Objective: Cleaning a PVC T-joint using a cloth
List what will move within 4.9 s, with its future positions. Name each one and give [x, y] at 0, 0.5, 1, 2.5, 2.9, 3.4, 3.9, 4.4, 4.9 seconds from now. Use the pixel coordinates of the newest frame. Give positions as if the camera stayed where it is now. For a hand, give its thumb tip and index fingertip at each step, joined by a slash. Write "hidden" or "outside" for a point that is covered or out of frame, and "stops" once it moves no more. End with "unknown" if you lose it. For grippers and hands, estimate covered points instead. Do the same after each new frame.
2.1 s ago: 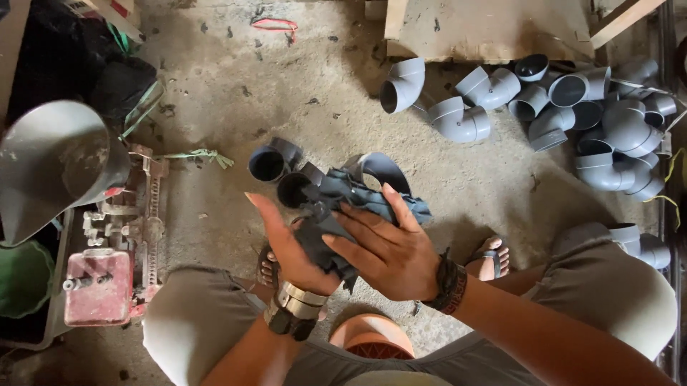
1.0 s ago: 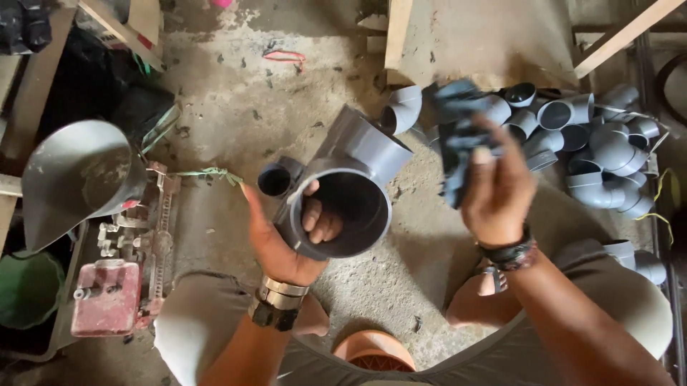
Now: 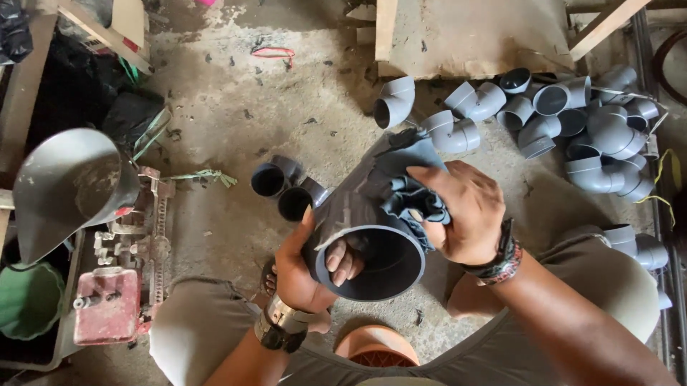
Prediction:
large gray PVC T-joint: [365, 220] [361, 215] [359, 222] [365, 210] [365, 209] [367, 204] [367, 201] stops
dark blue-gray cloth: [410, 184] [408, 183] [408, 172] [432, 174] [437, 174] [446, 170] [445, 172] [446, 183] [448, 173]
left hand: [307, 213]/[342, 244] [329, 256]/[326, 229] [366, 262]/[359, 244] [357, 263]/[355, 248] [378, 275]/[385, 266] [366, 267]/[391, 260] [397, 296]/[362, 278] [338, 266]/[350, 254] [389, 276]/[386, 261]
right hand: [427, 220]/[414, 178] [413, 195]/[406, 163] [405, 175]/[399, 148] [437, 178]/[438, 151] [441, 173]/[441, 145] [447, 167]/[447, 140] [447, 175]/[449, 150] [449, 193]/[442, 168] [454, 177]/[459, 151]

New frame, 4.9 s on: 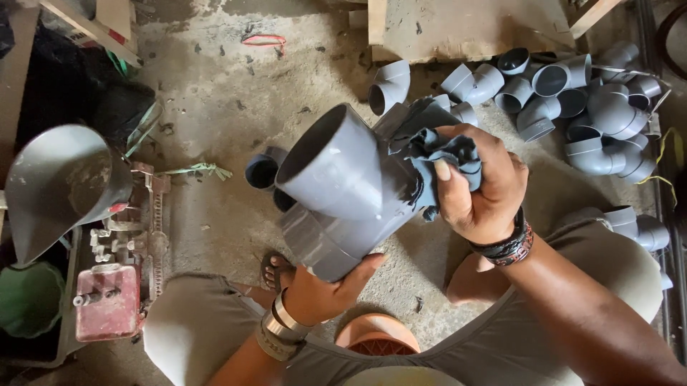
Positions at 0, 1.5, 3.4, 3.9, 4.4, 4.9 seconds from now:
large gray PVC T-joint: [351, 191] [364, 198] [355, 221] [358, 221] [362, 219] [377, 226]
dark blue-gray cloth: [438, 159] [444, 170] [382, 157] [381, 165] [402, 141] [339, 237]
left hand: [381, 266]/[378, 251] [339, 258]/[352, 245] [375, 253]/[373, 222] [378, 256]/[377, 232] [380, 260]/[379, 230] [384, 277]/[382, 253]
right hand: [445, 162]/[450, 135] [453, 181]/[447, 160] [389, 189]/[387, 150] [390, 171]/[375, 142] [421, 187]/[424, 130] [341, 264]/[322, 209]

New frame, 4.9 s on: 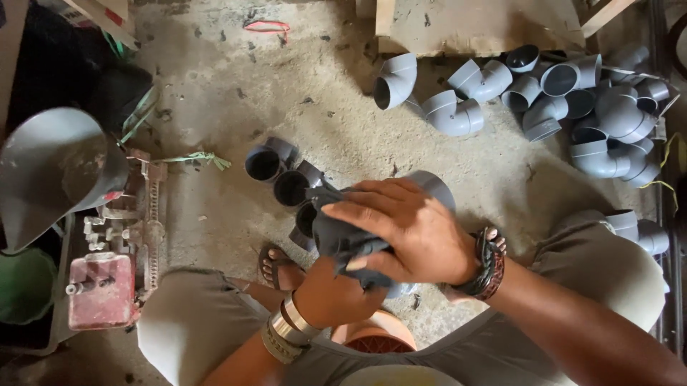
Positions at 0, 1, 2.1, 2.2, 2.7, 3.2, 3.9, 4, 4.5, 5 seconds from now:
large gray PVC T-joint: [384, 223] [373, 232] [393, 237] [389, 236] [373, 226] [367, 228] [378, 213] [379, 213] [378, 241] [371, 232]
dark blue-gray cloth: [349, 236] [374, 197] [383, 199] [388, 196] [389, 182] [359, 203] [333, 233] [338, 231] [368, 205] [379, 187]
left hand: [390, 276]/[389, 251] [388, 265]/[379, 253] [399, 283]/[380, 276] [399, 282]/[373, 277] [385, 267]/[376, 257] [387, 266]/[380, 254] [382, 272]/[370, 266] [383, 273]/[370, 268] [397, 280]/[380, 272] [387, 269]/[379, 251]
right hand: [351, 264]/[331, 206] [381, 199]/[363, 175] [376, 194]/[398, 205] [380, 187]/[403, 199] [390, 178]/[374, 159] [373, 213]/[352, 182] [347, 274]/[323, 238] [342, 258]/[328, 221] [372, 203]/[351, 186] [381, 186]/[369, 166]

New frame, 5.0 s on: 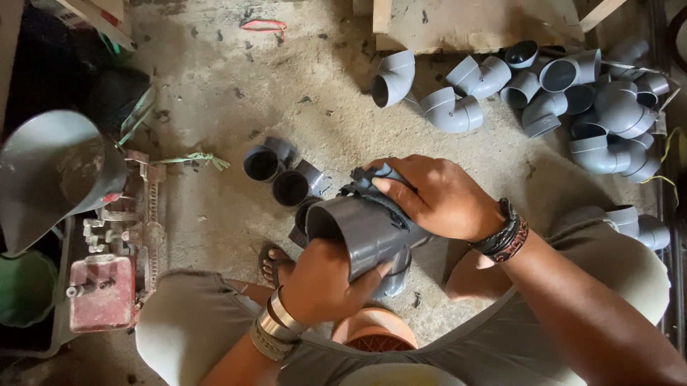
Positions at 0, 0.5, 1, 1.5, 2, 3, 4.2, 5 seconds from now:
large gray PVC T-joint: [370, 233] [353, 225] [359, 209] [338, 205] [353, 222] [343, 195] [373, 237] [352, 193]
dark blue-gray cloth: [378, 188] [359, 195] [339, 206] [362, 197] [375, 185] [341, 224] [401, 193] [430, 175]
left hand: [386, 270]/[379, 251] [364, 241]/[359, 220] [322, 243]/[340, 234] [301, 235]/[270, 204] [303, 237]/[311, 234] [296, 218]/[275, 185] [364, 250]/[350, 257] [304, 226]/[301, 202]
right hand: [380, 187]/[368, 166] [369, 213]/[353, 172] [363, 245]/[335, 204] [379, 226]/[354, 185] [386, 194]/[368, 161] [362, 267]/[335, 236] [396, 173]/[404, 197] [445, 204]/[437, 187]

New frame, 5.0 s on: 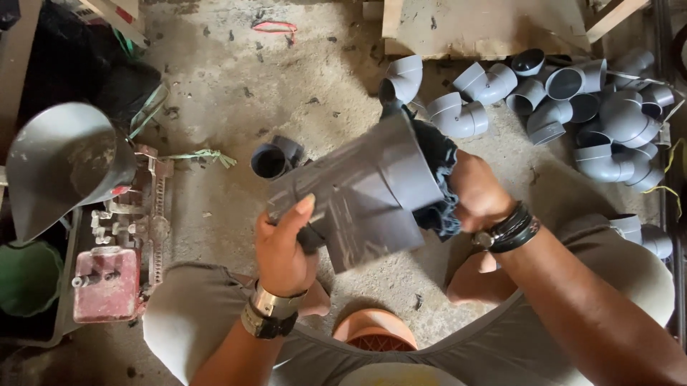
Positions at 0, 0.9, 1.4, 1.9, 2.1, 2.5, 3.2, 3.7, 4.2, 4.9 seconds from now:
large gray PVC T-joint: [360, 191] [317, 171] [316, 174] [326, 169] [321, 168] [327, 165] [339, 179] [320, 176] [344, 188] [331, 179]
dark blue-gray cloth: [435, 177] [390, 191] [385, 188] [396, 188] [394, 196] [384, 246] [395, 170] [313, 214] [330, 202] [326, 206]
left hand: [312, 222]/[309, 198] [314, 187]/[318, 214] [306, 202]/[307, 211] [308, 205]/[292, 189] [315, 207]/[290, 188] [342, 222]/[303, 206] [288, 184]/[329, 172] [236, 176]/[306, 172] [285, 216]/[341, 182] [261, 209]/[314, 176]
right hand: [449, 206]/[442, 190] [390, 181]/[392, 198] [394, 181]/[397, 198] [399, 164]/[384, 181] [404, 164]/[389, 185] [379, 209]/[380, 204] [423, 207]/[424, 167] [347, 247]/[313, 222] [341, 217]/[334, 179] [351, 214]/[324, 192]

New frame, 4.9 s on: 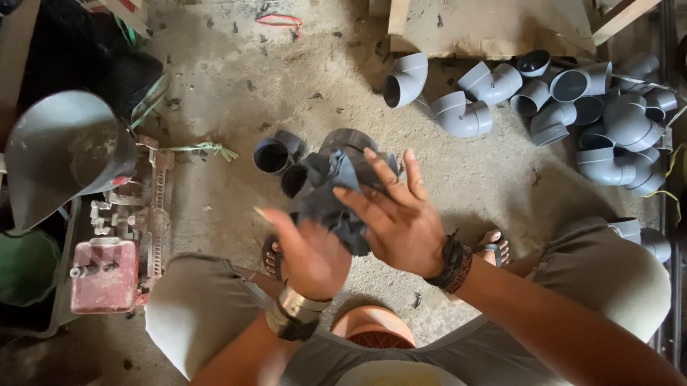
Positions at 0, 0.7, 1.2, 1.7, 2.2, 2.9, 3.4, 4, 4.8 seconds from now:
large gray PVC T-joint: [341, 177] [370, 210] [359, 194] [379, 233] [376, 233] [380, 240] [381, 240] [393, 247] [383, 228]
dark blue-gray cloth: [335, 204] [364, 189] [352, 199] [375, 206] [366, 201] [364, 199] [365, 200] [382, 207] [401, 189]
left hand: [270, 205]/[323, 173] [368, 241]/[375, 247] [314, 197]/[359, 183] [415, 275]/[409, 242] [403, 255]/[395, 237] [399, 235]/[377, 260] [404, 233]/[372, 260] [415, 279]/[385, 272] [408, 238]/[381, 236]
right hand: [360, 213]/[334, 190] [371, 192]/[363, 166] [361, 221]/[346, 194] [376, 191]/[362, 169] [375, 198]/[363, 176] [374, 196]/[361, 173] [370, 198]/[359, 174] [382, 191]/[368, 177] [403, 174]/[391, 173]

